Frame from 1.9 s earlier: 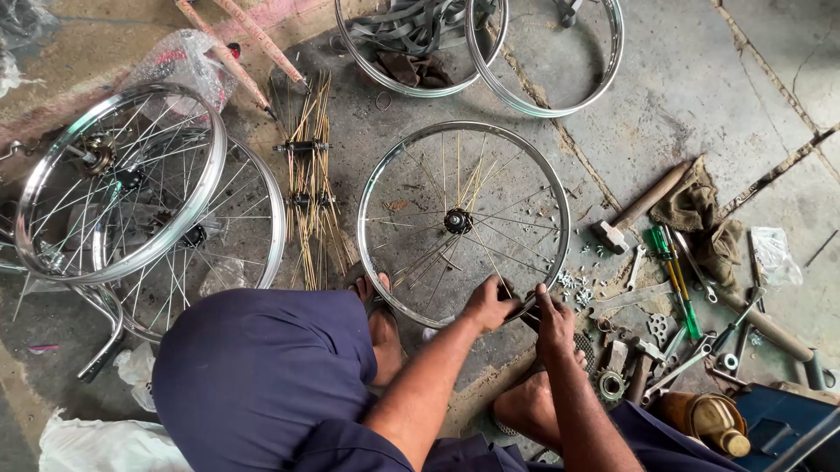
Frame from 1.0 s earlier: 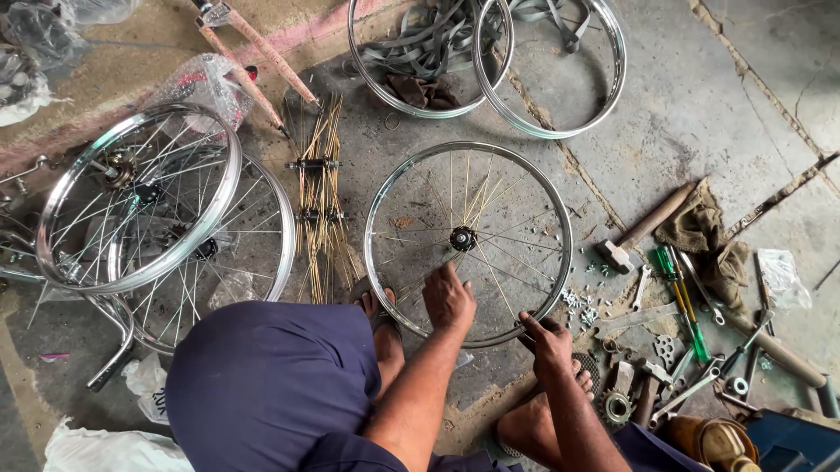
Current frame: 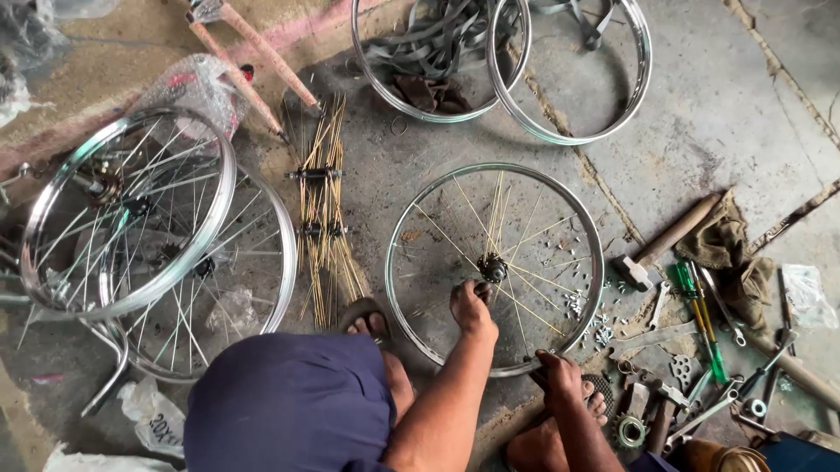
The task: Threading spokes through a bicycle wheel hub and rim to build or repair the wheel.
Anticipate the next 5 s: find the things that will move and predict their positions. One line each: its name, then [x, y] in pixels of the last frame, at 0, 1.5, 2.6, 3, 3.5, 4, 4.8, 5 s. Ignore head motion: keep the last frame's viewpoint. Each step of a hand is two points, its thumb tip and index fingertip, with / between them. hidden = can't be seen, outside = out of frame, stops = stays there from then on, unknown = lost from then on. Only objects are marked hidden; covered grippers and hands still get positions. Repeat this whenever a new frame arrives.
partly laced bicycle wheel with chrome rim, black hub and brass-coloured spokes: [493, 269] [515, 259] [511, 274] [497, 275] [498, 267] [504, 267] [497, 263] [514, 266]
left hand: [469, 279]/[473, 282] [488, 271]/[478, 270] [513, 365]/[506, 358] [532, 365]/[517, 352] [535, 360]/[529, 358] [537, 356]/[531, 358] [521, 349]/[511, 342] [542, 350]/[533, 335]
right hand: [543, 350]/[541, 353] [549, 348]/[543, 352] [555, 357]/[552, 363] [570, 384]/[569, 376] [548, 386]/[551, 380] [543, 378]/[560, 379] [530, 375]/[533, 369] [540, 370]/[542, 366]

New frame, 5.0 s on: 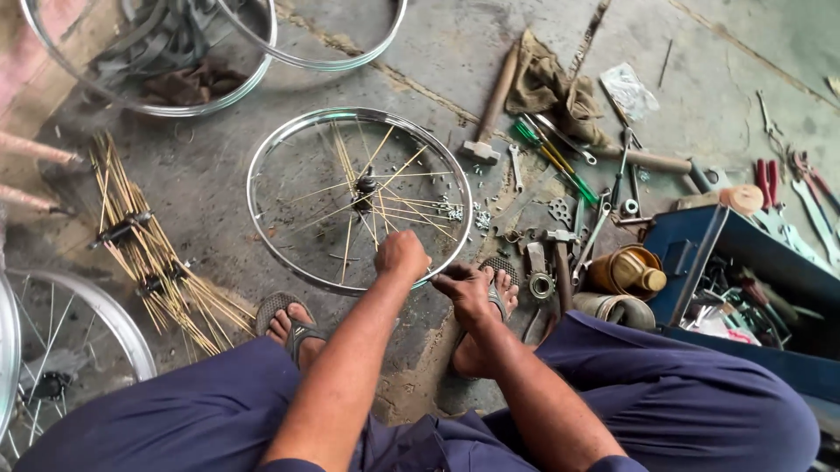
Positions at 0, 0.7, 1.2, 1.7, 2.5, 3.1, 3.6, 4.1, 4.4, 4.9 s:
partly laced bicycle wheel with chrome rim, black hub and brass-coloured spokes: [361, 199] [385, 226] [393, 229] [389, 231] [387, 235] [382, 228] [382, 223] [377, 229] stops
left hand: [426, 259]/[413, 250] [477, 263]/[469, 257] [483, 253]/[491, 252] [466, 259]/[487, 254] [478, 259]/[483, 258] [478, 251]/[472, 261] [480, 258]/[473, 249] [470, 255]/[470, 247] [467, 258]/[466, 252] [467, 253]/[459, 254]
right hand: [434, 276]/[436, 271] [494, 249]/[493, 238] [498, 259]/[497, 251] [497, 261]/[494, 256] [496, 260]/[494, 254] [489, 267]/[488, 259] [483, 267]/[483, 262] [476, 269]/[475, 260] [475, 270]/[473, 260] [482, 267]/[475, 255]

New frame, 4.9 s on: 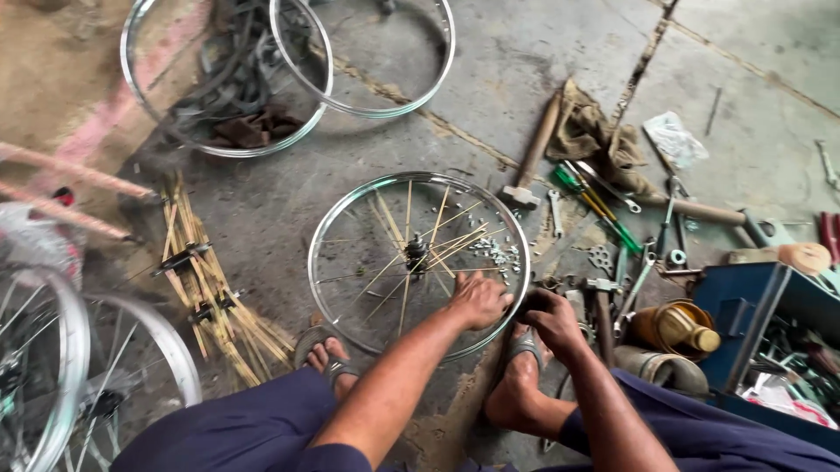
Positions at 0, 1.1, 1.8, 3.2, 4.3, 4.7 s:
partly laced bicycle wheel with chrome rim, black hub and brass-coloured spokes: [419, 264] [401, 245] [406, 239] [405, 262] stops
left hand: [510, 298]/[502, 298] [479, 286]/[459, 278] [450, 310]/[436, 308] [486, 316]/[461, 297] [488, 314]/[466, 302] [484, 316]/[464, 305]
right hand: [524, 313]/[518, 301] [512, 258]/[514, 253] [510, 265]/[512, 261] [488, 337]/[498, 329] stops

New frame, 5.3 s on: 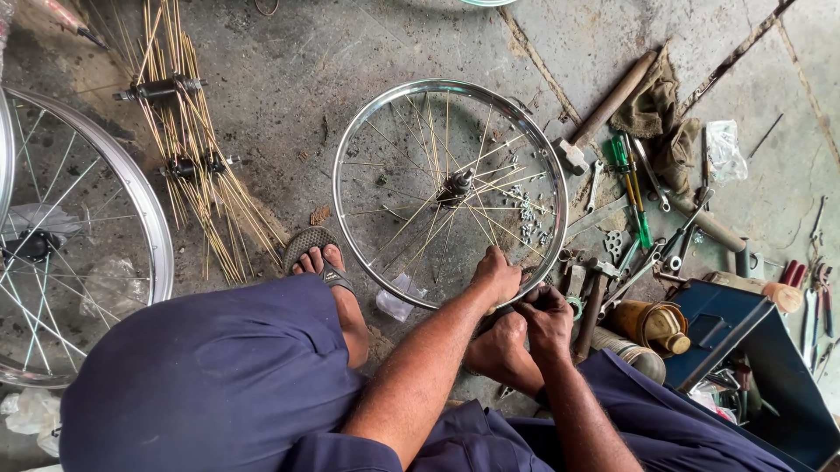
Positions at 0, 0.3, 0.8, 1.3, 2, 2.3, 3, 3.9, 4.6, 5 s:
partly laced bicycle wheel with chrome rim, black hub and brass-coloured spokes: [450, 194] [455, 189] [455, 176] [468, 184] [479, 185] [480, 186] [481, 182] [477, 181] [483, 176] [482, 172]
left hand: [515, 272]/[494, 255] [520, 275]/[507, 261] [506, 259]/[500, 242] [498, 255]/[484, 240] [511, 258]/[501, 240] [513, 254]/[501, 240] [521, 253]/[502, 229] [468, 204]/[452, 181] [473, 204]/[468, 202] [486, 220]/[489, 209]
right hand: [516, 303]/[529, 299] [525, 292]/[534, 291] [504, 277]/[521, 277] [510, 277]/[517, 272] [512, 277]/[505, 270] [513, 279]/[508, 269] [518, 278]/[512, 273] [520, 269]/[514, 274] [534, 259]/[525, 261] [520, 259]/[518, 268]

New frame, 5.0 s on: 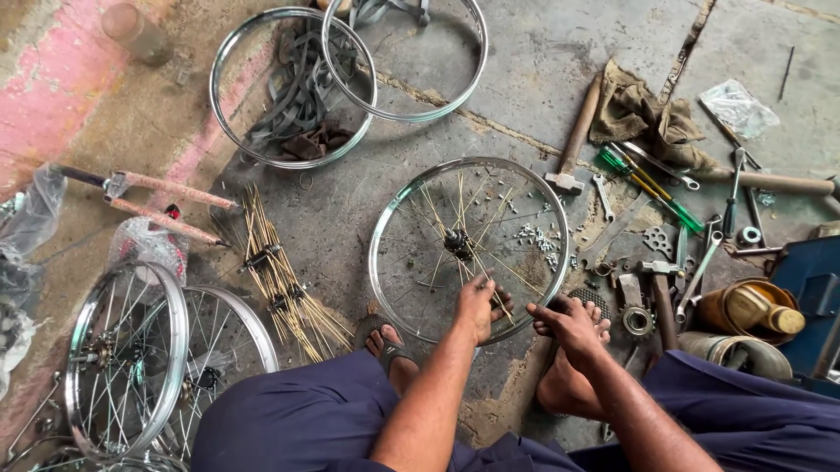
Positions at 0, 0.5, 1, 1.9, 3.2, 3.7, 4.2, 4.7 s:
partly laced bicycle wheel with chrome rim, black hub and brass-coloured spokes: [467, 250] [463, 251] [457, 250] [461, 253] [447, 254] [447, 253] [451, 247] [458, 248]
left hand: [493, 285]/[496, 275] [489, 302]/[460, 271] [484, 312]/[467, 302] [528, 295]/[515, 290] [519, 292]/[510, 294] [520, 292]/[510, 293] [530, 290]/[508, 286] [532, 290]/[512, 282]
right hand: [532, 307]/[538, 315] [524, 312]/[539, 320] [517, 307]/[530, 315] [580, 293]/[578, 286] [536, 307]/[542, 299] [536, 304]/[542, 298] [547, 303]/[545, 291] [575, 282]/[575, 284]

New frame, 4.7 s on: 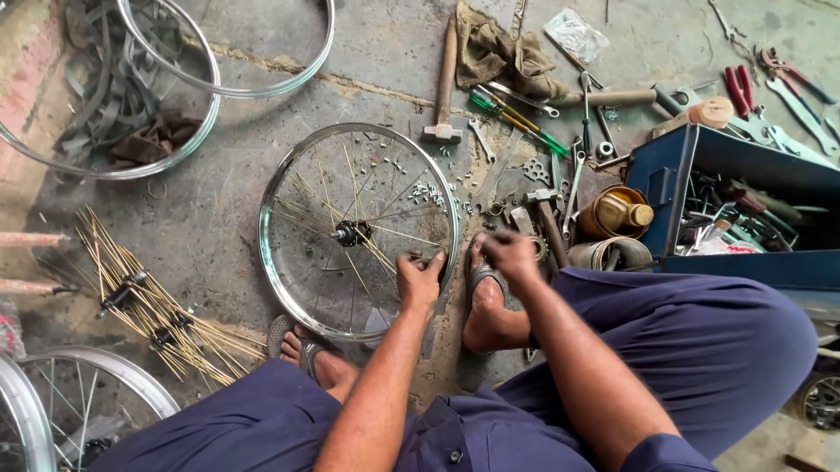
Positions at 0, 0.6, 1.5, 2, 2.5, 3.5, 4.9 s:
left hand: [443, 257]/[421, 254] [446, 256]/[425, 254] [443, 258]/[421, 255] [439, 257]/[420, 253] [414, 275]/[386, 265] [435, 271]/[427, 266] [435, 267]/[421, 265]
right hand: [480, 239]/[481, 241] [441, 312]/[445, 310] [441, 314]/[442, 310] [436, 316]/[441, 310] [439, 308]/[443, 304] [449, 283]/[455, 274] [450, 273]/[455, 266]

